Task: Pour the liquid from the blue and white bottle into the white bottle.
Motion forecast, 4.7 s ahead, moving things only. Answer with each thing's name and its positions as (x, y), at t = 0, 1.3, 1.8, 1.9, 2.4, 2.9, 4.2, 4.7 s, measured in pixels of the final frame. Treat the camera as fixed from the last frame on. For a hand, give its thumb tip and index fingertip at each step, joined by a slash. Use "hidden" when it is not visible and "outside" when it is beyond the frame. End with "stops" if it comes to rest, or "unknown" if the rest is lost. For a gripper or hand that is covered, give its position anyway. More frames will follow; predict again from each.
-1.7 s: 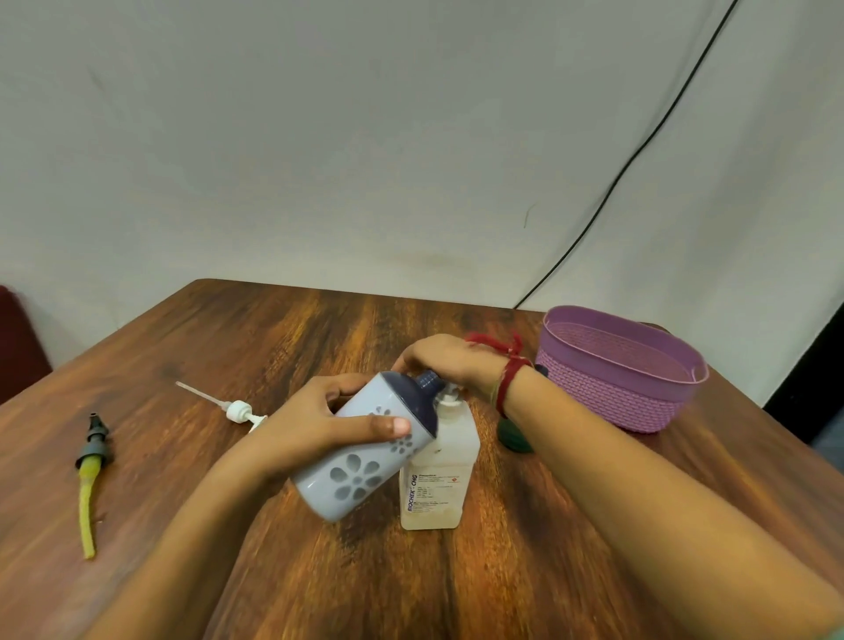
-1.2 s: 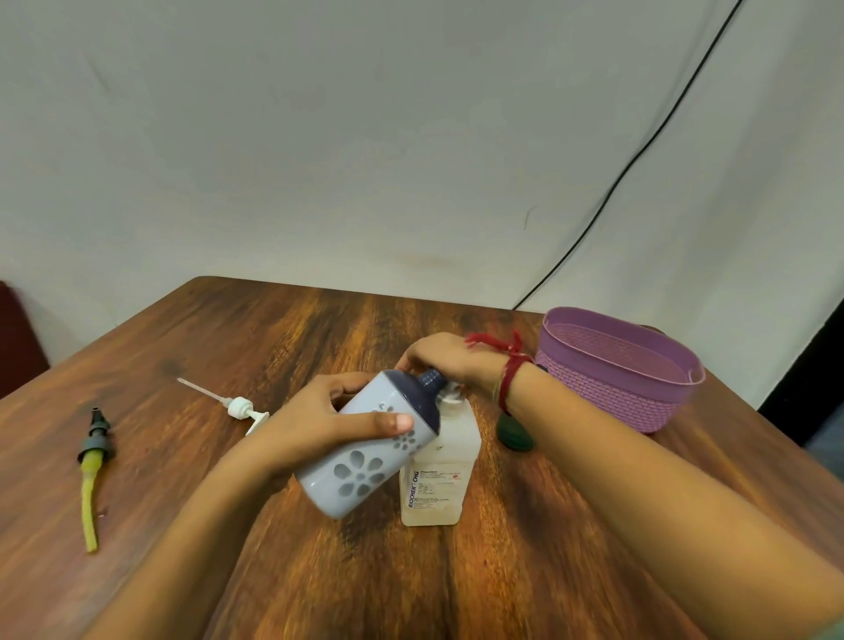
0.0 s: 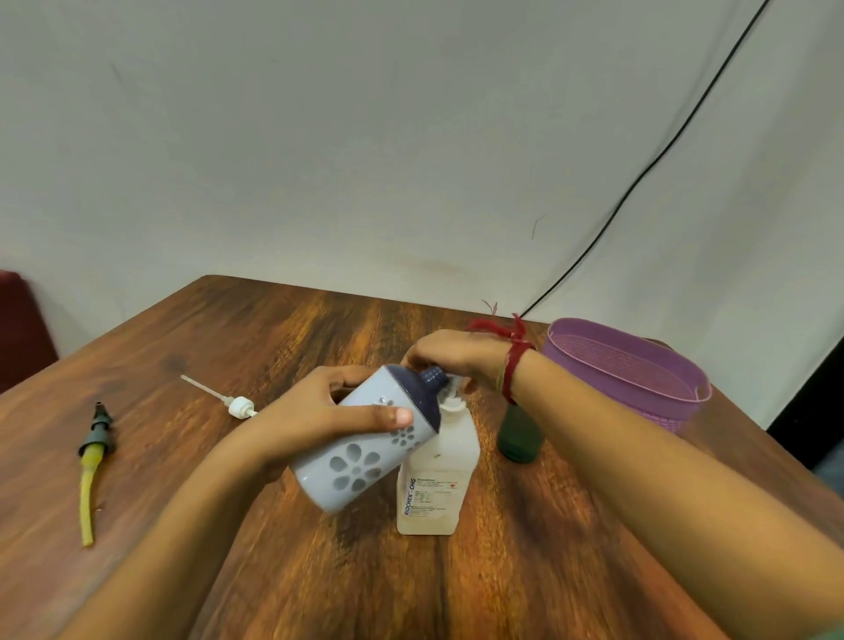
left hand: (404, 424)/(402, 405) (419, 442)/(414, 415) (409, 430)/(397, 408) (406, 432)/(396, 411) (408, 430)/(397, 412) (407, 428)/(402, 403) stops
right hand: (406, 360)/(404, 374) (409, 370)/(394, 389) (404, 358)/(398, 377) stops

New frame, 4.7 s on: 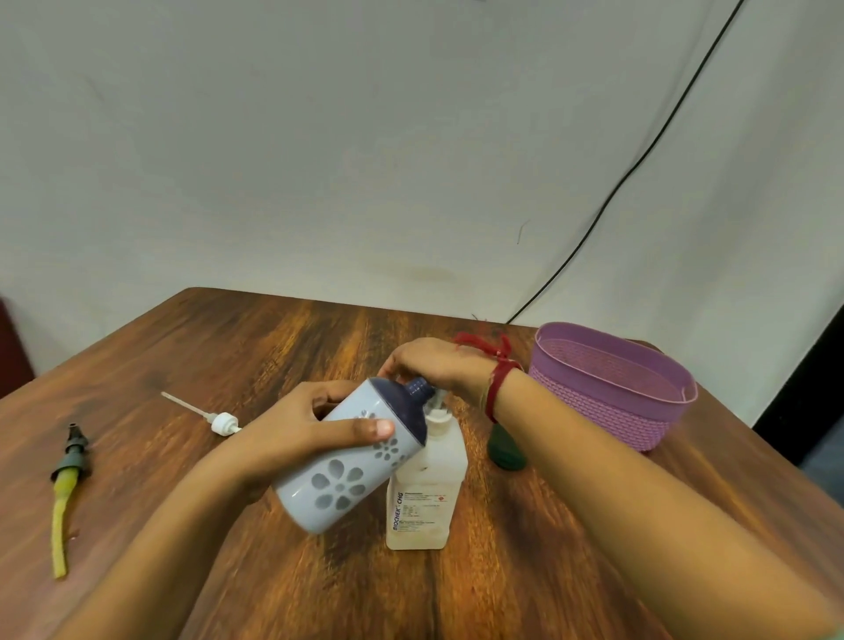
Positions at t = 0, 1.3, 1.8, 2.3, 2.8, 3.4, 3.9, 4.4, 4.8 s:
left hand: (389, 436)/(388, 417) (391, 443)/(387, 423) (388, 443)/(385, 420) (386, 448)/(382, 434) (385, 436)/(386, 419) stops

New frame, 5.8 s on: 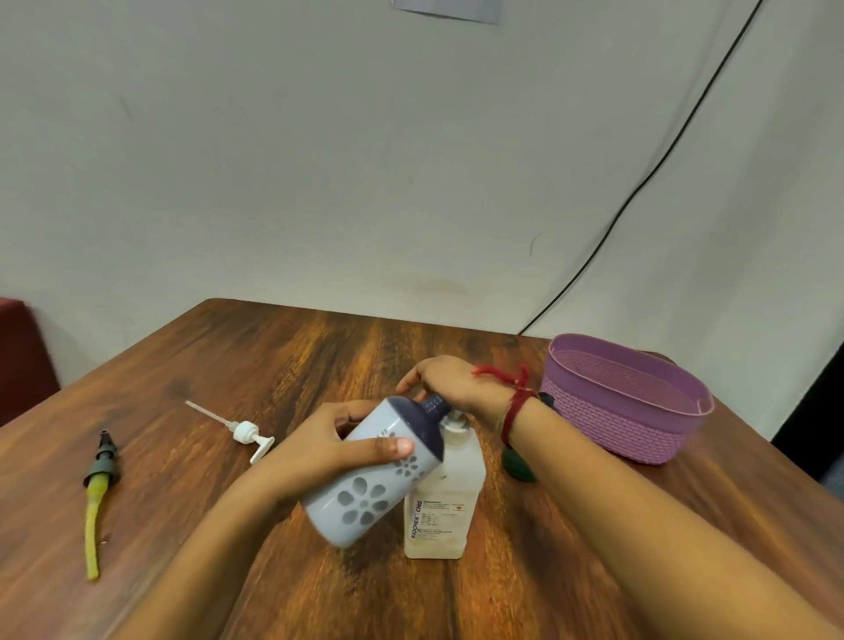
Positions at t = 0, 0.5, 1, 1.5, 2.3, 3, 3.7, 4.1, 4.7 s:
right hand: (415, 377)/(398, 398) (417, 375)/(396, 390) (416, 379)/(393, 393) (407, 374)/(396, 390) (417, 377)/(397, 392) (418, 378)/(395, 394) (427, 367)/(401, 381) (429, 366)/(400, 379) (420, 368)/(393, 383)

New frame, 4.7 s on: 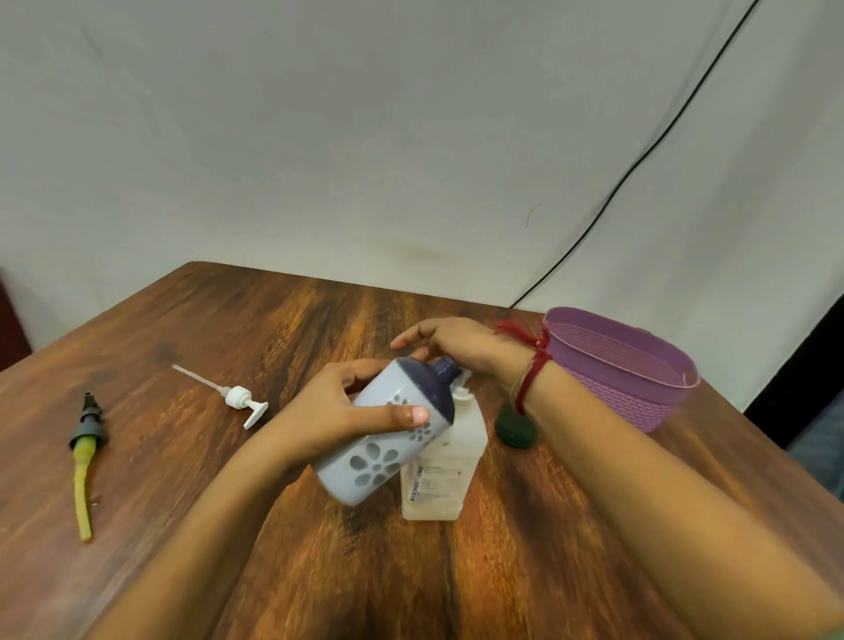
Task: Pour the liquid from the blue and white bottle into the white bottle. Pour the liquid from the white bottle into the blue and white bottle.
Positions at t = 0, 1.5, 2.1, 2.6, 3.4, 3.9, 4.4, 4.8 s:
blue and white flower-patterned bottle: (385, 429) (385, 432) (389, 432) (384, 437) (393, 452) (422, 494) (495, 508) (473, 508)
white pump bottle with label: (443, 461) (443, 461) (443, 461) (443, 461) (443, 461) (443, 461) (430, 455) (409, 480)
left hand: (420, 416)/(417, 390) (421, 415)/(417, 394) (423, 416)/(418, 395) (420, 423)/(411, 396) (417, 434)/(407, 395) (383, 448)/(416, 423) (481, 344)/(493, 393) (441, 340)/(456, 370)
right hand: (422, 335)/(394, 349) (428, 336)/(400, 349) (432, 337)/(401, 342) (398, 301)/(390, 341) (477, 418)/(480, 396) (367, 542)/(439, 410) (460, 541)/(512, 424) (433, 541)/(487, 422)

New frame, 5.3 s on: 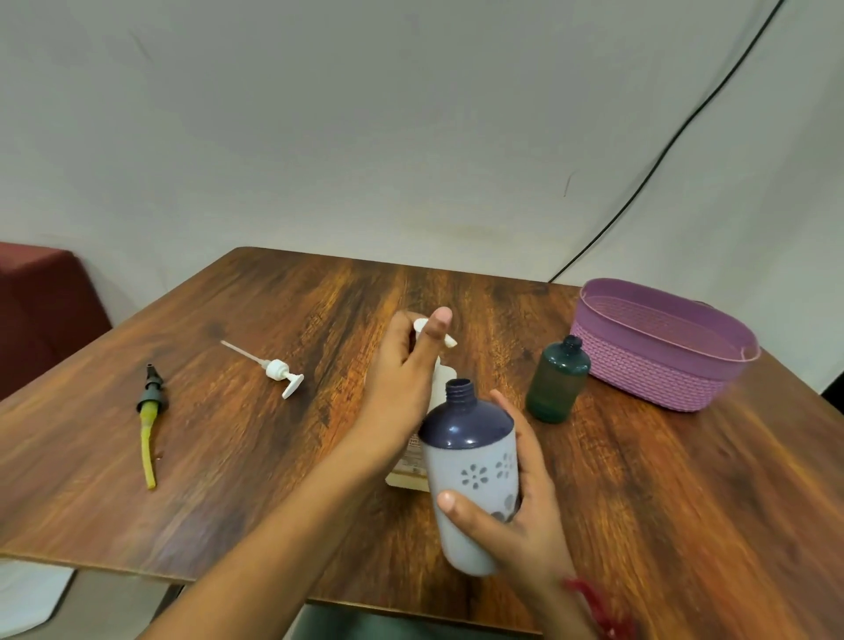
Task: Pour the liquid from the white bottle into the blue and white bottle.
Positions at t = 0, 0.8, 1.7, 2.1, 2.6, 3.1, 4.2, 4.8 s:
blue and white flower-patterned bottle: (471, 482) (493, 458) (488, 450) (483, 458) (488, 450) (480, 451) (482, 443) (477, 445)
white pump bottle with label: (418, 442) (425, 431) (420, 419) stops
left hand: (448, 309)/(448, 336) (472, 307)/(469, 335) (517, 313)/(502, 361) (525, 313)/(502, 363) (527, 325)/(506, 373) (520, 321)/(506, 372) (530, 307)/(510, 364) (531, 320)/(501, 373)
right hand: (433, 503)/(489, 391) (463, 479)/(506, 372) (467, 455)/(477, 390) (462, 462)/(470, 397) (471, 453)/(470, 394) (464, 449)/(463, 397) (468, 440)/(464, 389) (463, 440)/(462, 392)

